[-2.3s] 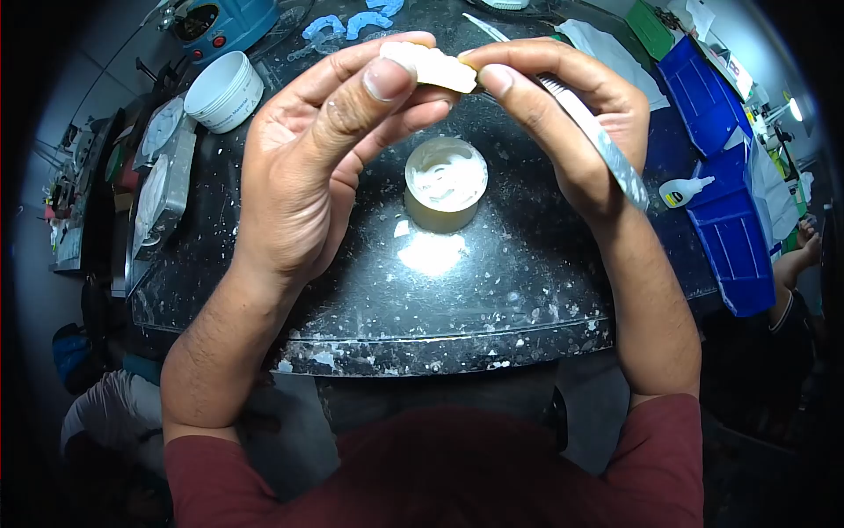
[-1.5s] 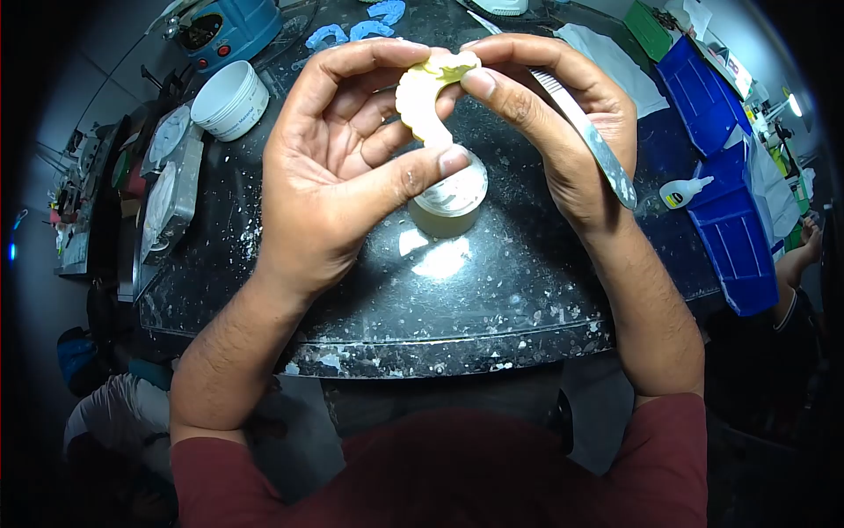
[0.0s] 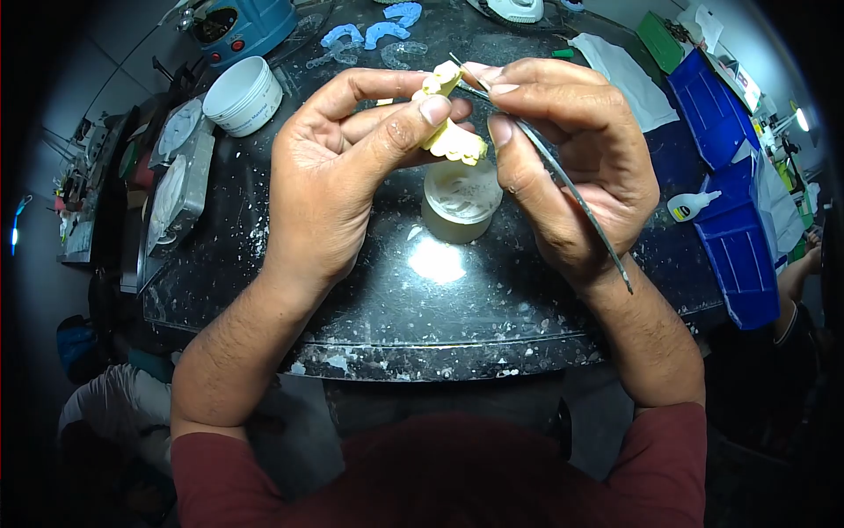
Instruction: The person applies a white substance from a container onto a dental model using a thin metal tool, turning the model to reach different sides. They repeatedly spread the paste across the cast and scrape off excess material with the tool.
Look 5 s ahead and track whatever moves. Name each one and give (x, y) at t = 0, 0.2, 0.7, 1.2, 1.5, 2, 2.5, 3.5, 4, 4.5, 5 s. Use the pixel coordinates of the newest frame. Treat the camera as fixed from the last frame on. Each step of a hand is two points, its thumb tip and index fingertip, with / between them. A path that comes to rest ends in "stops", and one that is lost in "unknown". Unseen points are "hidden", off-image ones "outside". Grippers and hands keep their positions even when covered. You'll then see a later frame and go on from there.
yellow dental model: (444, 127) (448, 128) (449, 128) (451, 128) (453, 130) (449, 128) (450, 129) (436, 86) (436, 88) (444, 131) (451, 127)
metal scalpel: (554, 165) (555, 169) (549, 183) (552, 184) (563, 178) (565, 183) (559, 183) (566, 186) stops
left hand: (428, 110)/(432, 85) (430, 112)/(433, 84) (429, 113)/(430, 79) (431, 111)/(429, 77) (434, 117)/(431, 79) (429, 116)/(430, 74) (429, 119)/(432, 78) (415, 120)/(421, 65) (422, 123)/(425, 72) (431, 118)/(428, 85) (426, 110)/(444, 84)
right hand: (509, 127)/(510, 97) (509, 133)/(505, 101) (501, 140)/(503, 108) (505, 139)/(505, 112) (517, 132)/(522, 104) (512, 138)/(515, 107) (511, 137)/(509, 112) (521, 139)/(515, 114) (526, 139)/(521, 116) (512, 135)/(516, 105) (509, 136)/(516, 108)

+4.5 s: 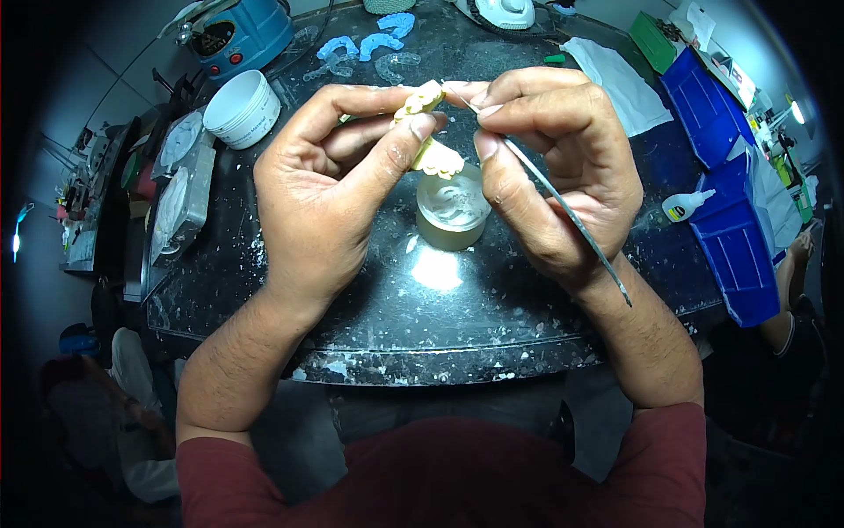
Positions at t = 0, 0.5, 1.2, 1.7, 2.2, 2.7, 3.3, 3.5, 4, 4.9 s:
yellow dental model: (429, 143) (435, 139) (444, 111) (445, 110) (423, 94) (403, 75) (396, 84) (392, 85) (397, 81) (400, 88)
metal scalpel: (550, 189) (550, 189) (540, 204) (540, 211) (590, 108) (499, 110) (497, 110) (497, 109) (548, 118) (527, 163)
left hand: (416, 131)/(412, 99) (410, 124)/(428, 97) (414, 138)/(403, 94) (417, 147)/(401, 94) (385, 104)/(375, 86) (358, 94)/(369, 78) (422, 124)/(369, 35) (425, 120)/(368, 35) (420, 142)/(348, 29) (417, 143)/(359, 26)
right hand: (494, 144)/(495, 115) (491, 145)/(495, 118) (481, 152)/(468, 124) (491, 157)/(483, 145) (530, 90)/(527, 51) (463, 130)/(462, 154) (455, 139)/(456, 150) (454, 139)/(455, 153) (508, 122)/(492, 72) (486, 165)/(476, 138)

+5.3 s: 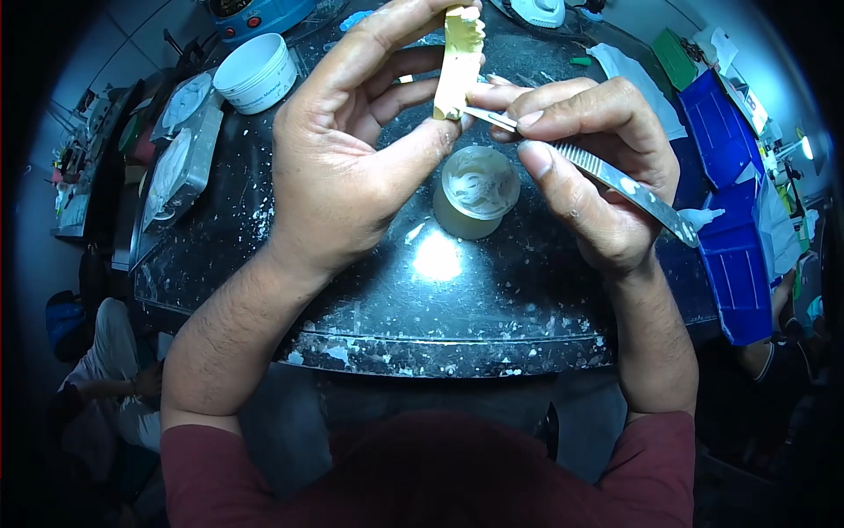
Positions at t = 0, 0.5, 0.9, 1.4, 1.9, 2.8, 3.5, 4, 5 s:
metal scalpel: (583, 158) (583, 162) (587, 162) (592, 162) (593, 163) (592, 167) (599, 172) (594, 176) (601, 179)

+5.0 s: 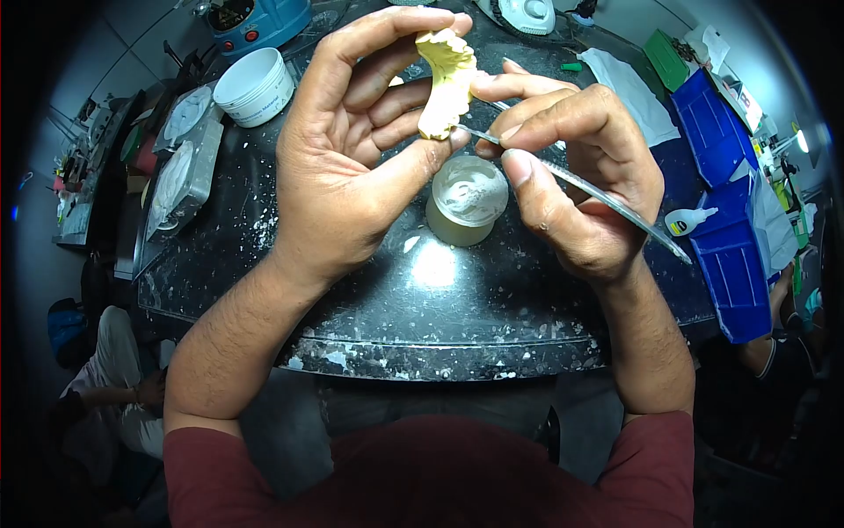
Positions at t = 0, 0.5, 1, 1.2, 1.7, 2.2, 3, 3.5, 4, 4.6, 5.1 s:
yellow dental model: (450, 83) (455, 83) (445, 88) (443, 88) (447, 86) (448, 86) (450, 86) (450, 79) (424, 71) (433, 61) (439, 64)
metal scalpel: (580, 183) (589, 172) (576, 183) (569, 187) (580, 181) (584, 180) (594, 196) (651, 115) (635, 114) (622, 64) (609, 97)
left hand: (465, 145)/(444, 8) (448, 140)/(439, 20) (454, 140)/(436, 35) (453, 140)/(436, 34) (454, 137)/(431, 19) (455, 141)/(435, 26) (457, 146)/(440, 44) (458, 136)/(424, 34) (448, 104)/(429, 57) (448, 119)/(400, 18) (452, 130)/(402, 22)
right hand: (518, 163)/(516, 136) (539, 153)/(537, 128) (526, 164)/(527, 140) (527, 163)/(525, 142) (532, 166)/(532, 138) (532, 166)/(532, 138) (547, 166)/(481, 118) (650, 80)/(590, 11) (597, 65)/(571, 30) (592, 64)/(547, 40) (630, 60)/(550, 43)

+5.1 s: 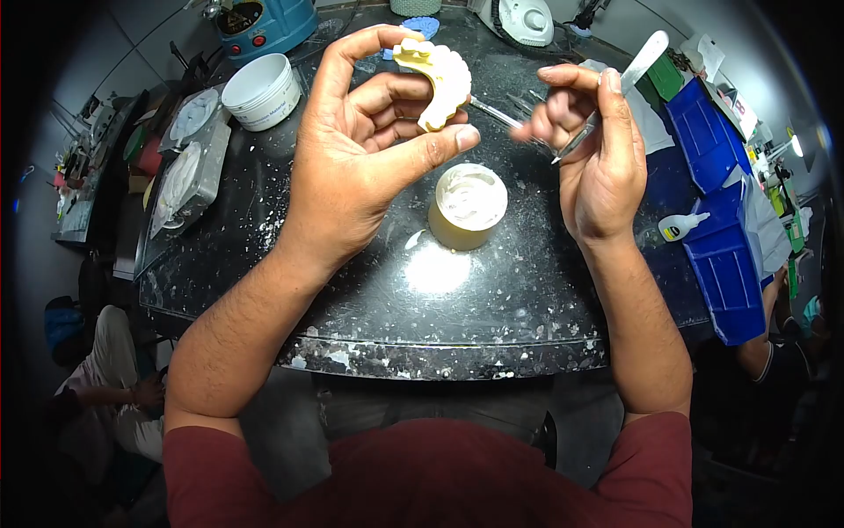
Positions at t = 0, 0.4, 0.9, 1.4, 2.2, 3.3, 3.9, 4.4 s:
yellow dental model: (446, 77) (451, 82) (467, 93) (442, 92) (437, 85) (420, 93) (426, 90) (434, 82)
metal scalpel: (603, 108) (601, 108) (592, 105) (589, 130) (589, 141) (575, 151) (551, 191) (558, 191)
left hand: (457, 139)/(411, 36) (461, 141)/(420, 50) (461, 136)/(449, 62) (441, 119)/(461, 66) (434, 99)/(472, 81) (360, 81)/(461, 89) (380, 89)/(466, 93) (404, 98)/(463, 91)
right hand: (623, 73)/(548, 57) (571, 85)/(543, 63) (561, 87)/(543, 63) (552, 113)/(546, 95) (546, 119)/(535, 115) (539, 133)/(546, 84) (502, 162)/(513, 137) (509, 164)/(515, 139)

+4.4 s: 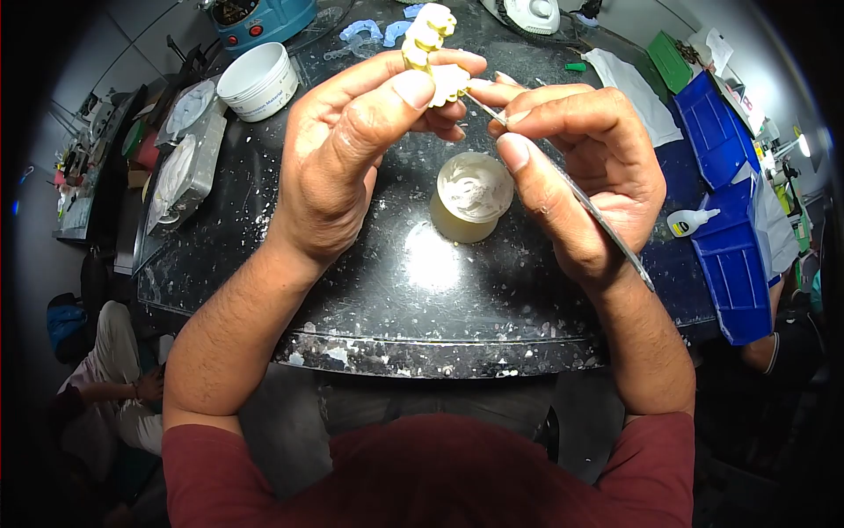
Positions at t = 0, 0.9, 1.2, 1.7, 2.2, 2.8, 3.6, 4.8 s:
yellow dental model: (433, 63) (420, 54) (428, 64) (456, 86) (441, 74) (428, 75) (424, 76) (433, 73)
metal scalpel: (567, 182) (608, 115) (569, 123) (556, 127) (598, 83) (587, 167) (586, 180) (582, 188)
left hand: (399, 80)/(465, 74) (404, 71)/(449, 48) (424, 74)/(452, 54) (462, 110)/(478, 107) (414, 72)/(470, 77) (360, 79)/(472, 76) (346, 86)/(477, 87) (382, 94)/(470, 69)
right hand: (514, 152)/(521, 125) (564, 72)/(547, 82) (516, 105)/(512, 153) (498, 121)/(500, 159) (633, 78)/(565, 49) (541, 147)/(555, 121) (523, 159)/(551, 127) (527, 155)/(548, 128)

